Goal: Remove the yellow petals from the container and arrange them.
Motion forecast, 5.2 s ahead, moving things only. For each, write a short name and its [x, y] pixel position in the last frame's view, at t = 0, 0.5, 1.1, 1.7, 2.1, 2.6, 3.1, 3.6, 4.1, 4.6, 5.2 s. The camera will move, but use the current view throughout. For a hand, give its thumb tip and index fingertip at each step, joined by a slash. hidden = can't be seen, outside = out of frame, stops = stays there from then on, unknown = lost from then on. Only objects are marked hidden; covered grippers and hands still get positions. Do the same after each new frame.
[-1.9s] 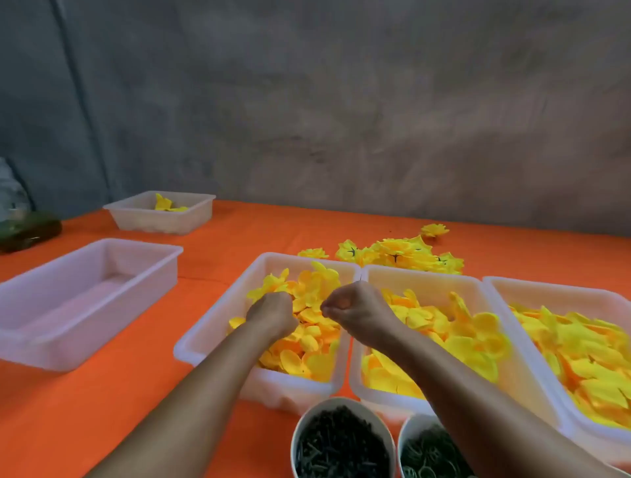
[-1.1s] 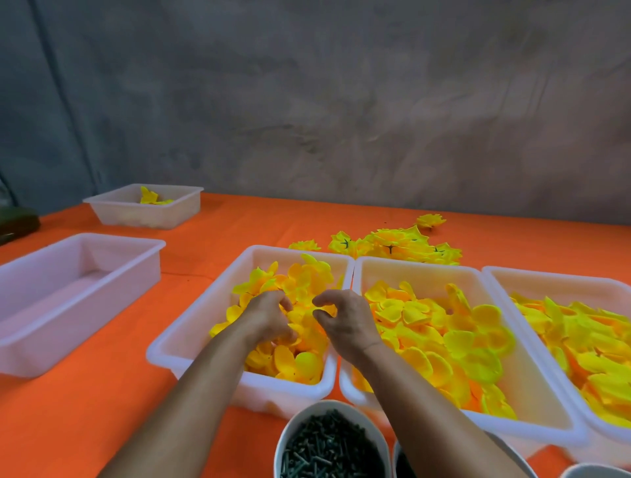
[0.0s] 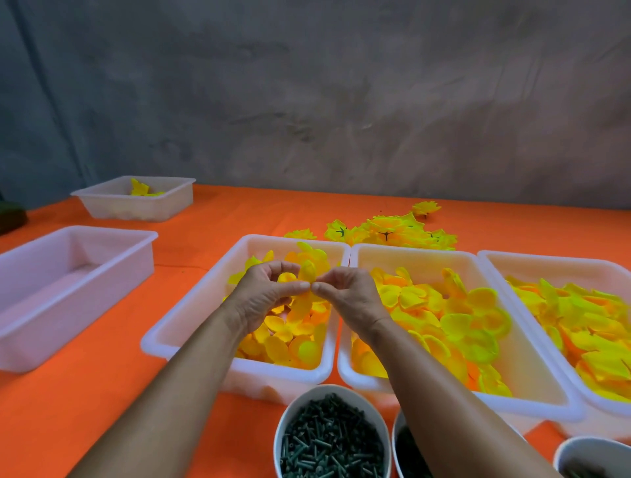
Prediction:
small yellow fabric petal: [304, 291] [308, 287] [311, 281] [312, 273] [322, 287] [324, 281] [314, 298] [289, 272] [290, 265] [290, 264] [285, 256]
left hand: [309, 286]/[304, 273] [309, 277]/[298, 267] [307, 277]/[305, 275] [304, 274]/[303, 272] [320, 296]/[313, 284] [318, 288]/[314, 279] [317, 282]/[313, 279] [278, 273]/[274, 264] [277, 259]/[275, 259] [268, 254]/[272, 262] [272, 257]/[271, 259]
right hand: [309, 284]/[310, 283] [305, 285]/[321, 284] [312, 271]/[328, 284] [314, 272]/[309, 275] [316, 276]/[324, 282] [320, 264]/[318, 270] [300, 296]/[318, 298] [335, 262]/[341, 259] [316, 274]/[323, 271] [312, 274]/[309, 278] [306, 291]/[301, 287]

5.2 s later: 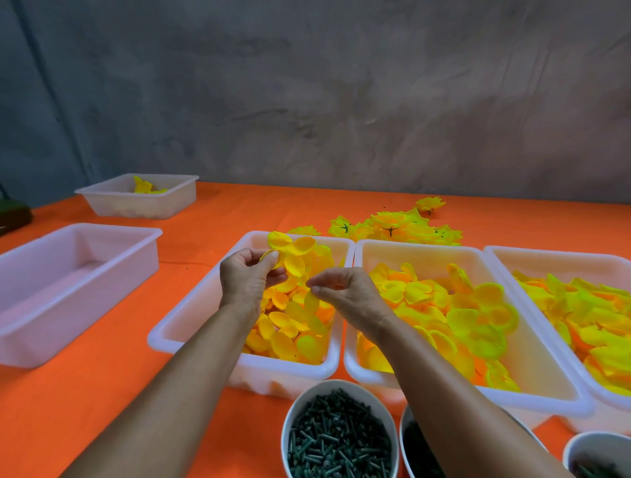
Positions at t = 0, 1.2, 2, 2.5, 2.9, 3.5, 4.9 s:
small yellow fabric petal: [290, 252] [301, 261] [302, 282] hidden hidden hidden hidden
yellow four-lobed fabric petal: hidden hidden hidden [401, 338] [401, 338] [414, 315] [414, 288]
left hand: [277, 253]/[275, 255] [297, 249]/[293, 263] [297, 278]/[295, 275] [309, 295]/[306, 277] [333, 270]/[330, 255] [400, 295]/[407, 286] [400, 278]/[394, 274]
right hand: [311, 287]/[306, 282] [314, 275]/[313, 276] [298, 280]/[309, 285] [397, 289]/[398, 285] [419, 348]/[412, 329] [426, 306]/[427, 294] [423, 282]/[423, 279]

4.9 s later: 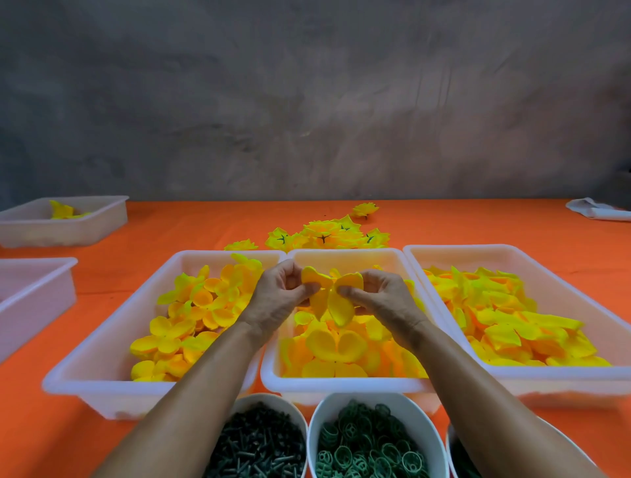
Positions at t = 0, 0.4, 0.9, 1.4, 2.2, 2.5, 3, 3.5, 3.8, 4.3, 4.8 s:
yellow four-lobed fabric petal: [330, 293] [325, 285] [335, 296] [330, 297] [320, 285] [325, 284] [328, 295] [324, 295] [324, 286] [334, 296] [342, 287]
left hand: [318, 285]/[311, 282] [314, 274]/[304, 275] [323, 298]/[317, 295] [322, 283]/[317, 288] [313, 275]/[309, 281] [320, 278]/[311, 271] [344, 309]/[339, 286] [326, 290]/[331, 290] [313, 275]/[316, 275] [322, 285]/[323, 287] [332, 282]/[323, 301]
right hand: [338, 287]/[339, 283] [330, 288]/[329, 295] [335, 306]/[336, 298] [343, 289]/[341, 295] [330, 289]/[331, 288] [337, 294]/[338, 301] [335, 286]/[341, 280] [343, 268]/[331, 277] [338, 284]/[343, 275] [337, 288]/[339, 291] [330, 301]/[357, 298]

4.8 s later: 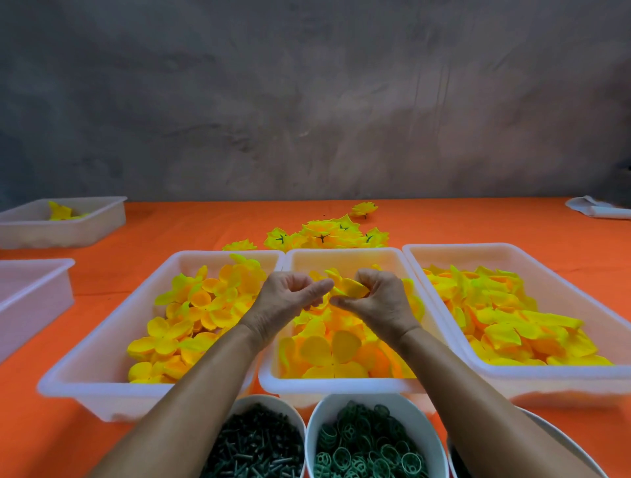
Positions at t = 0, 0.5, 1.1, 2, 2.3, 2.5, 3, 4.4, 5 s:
yellow four-lobed fabric petal: [340, 287] [330, 287] [327, 278] [324, 281] [324, 281] [322, 277] [306, 275] [343, 282] [331, 271]
left hand: [330, 282]/[321, 301] [320, 294]/[317, 300] [314, 286]/[318, 282] [308, 285]/[301, 291] [299, 287]/[292, 289] [302, 287]/[293, 292] [290, 278]/[286, 278] [343, 304]/[331, 295] [306, 282]/[307, 274]
right hand: [328, 300]/[355, 297] [321, 317]/[333, 306] [344, 287]/[349, 280] [344, 285]/[344, 262] [350, 286]/[344, 276] [337, 298]/[330, 294] [321, 302]/[327, 293] [322, 290]/[346, 303] [346, 291]/[345, 291]

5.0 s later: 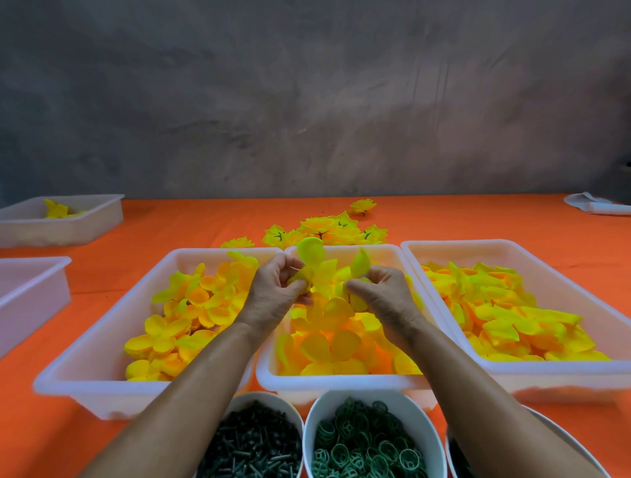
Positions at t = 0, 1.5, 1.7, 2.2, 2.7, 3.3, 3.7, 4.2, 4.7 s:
yellow four-lobed fabric petal: [329, 268] [342, 276] [341, 280] [347, 281] [327, 280] [327, 278] [328, 270] [329, 270] [325, 280]
left hand: [304, 279]/[305, 271] [315, 283]/[320, 276] [313, 278]/[316, 283] [325, 298]/[325, 296] [319, 281]/[319, 279] [316, 277]/[315, 278] [309, 273]/[309, 268] [311, 274]/[308, 278] [312, 269]/[303, 281]
right hand: [344, 288]/[343, 288] [359, 268]/[360, 258] [357, 273]/[360, 248] [349, 273]/[354, 266] [330, 287]/[334, 281] [333, 282]/[339, 282] [341, 276]/[343, 276] [347, 269]/[354, 283] [333, 287]/[340, 282]

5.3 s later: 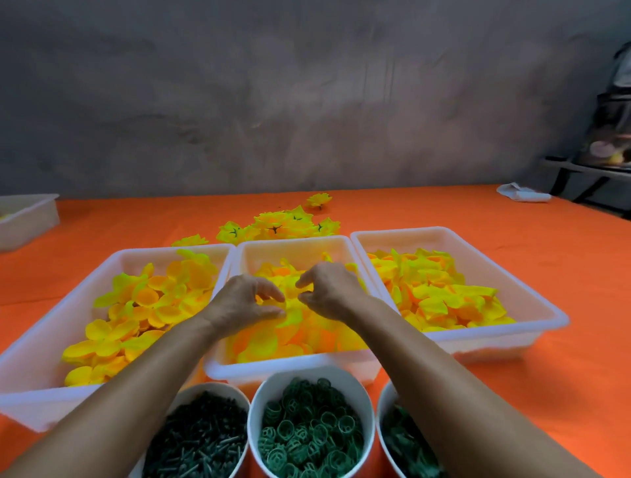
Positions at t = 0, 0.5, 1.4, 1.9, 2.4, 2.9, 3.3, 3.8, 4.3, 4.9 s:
yellow-green fabric petal: hidden hidden hidden hidden [432, 252] [448, 252] [440, 266] hidden hidden hidden
yellow square-lobed fabric petal: hidden hidden hidden hidden hidden [421, 290] [421, 290] [427, 273] [428, 269] [389, 264]
left hand: [284, 313]/[285, 300] [308, 286]/[307, 276] [382, 270]/[380, 268] [368, 261]/[369, 263] [365, 258]/[363, 263] [364, 258]/[363, 263] [364, 258]/[362, 263] [363, 258]/[361, 263] [366, 260]/[363, 265] [375, 258]/[366, 244]
right hand: [300, 287]/[295, 278] [390, 258]/[389, 257] [431, 269]/[425, 270] [422, 258]/[431, 259] [433, 267]/[436, 271] [451, 249]/[452, 252] [420, 282]/[438, 280] [433, 284]/[431, 280] [450, 258]/[439, 243] [393, 267]/[401, 254]

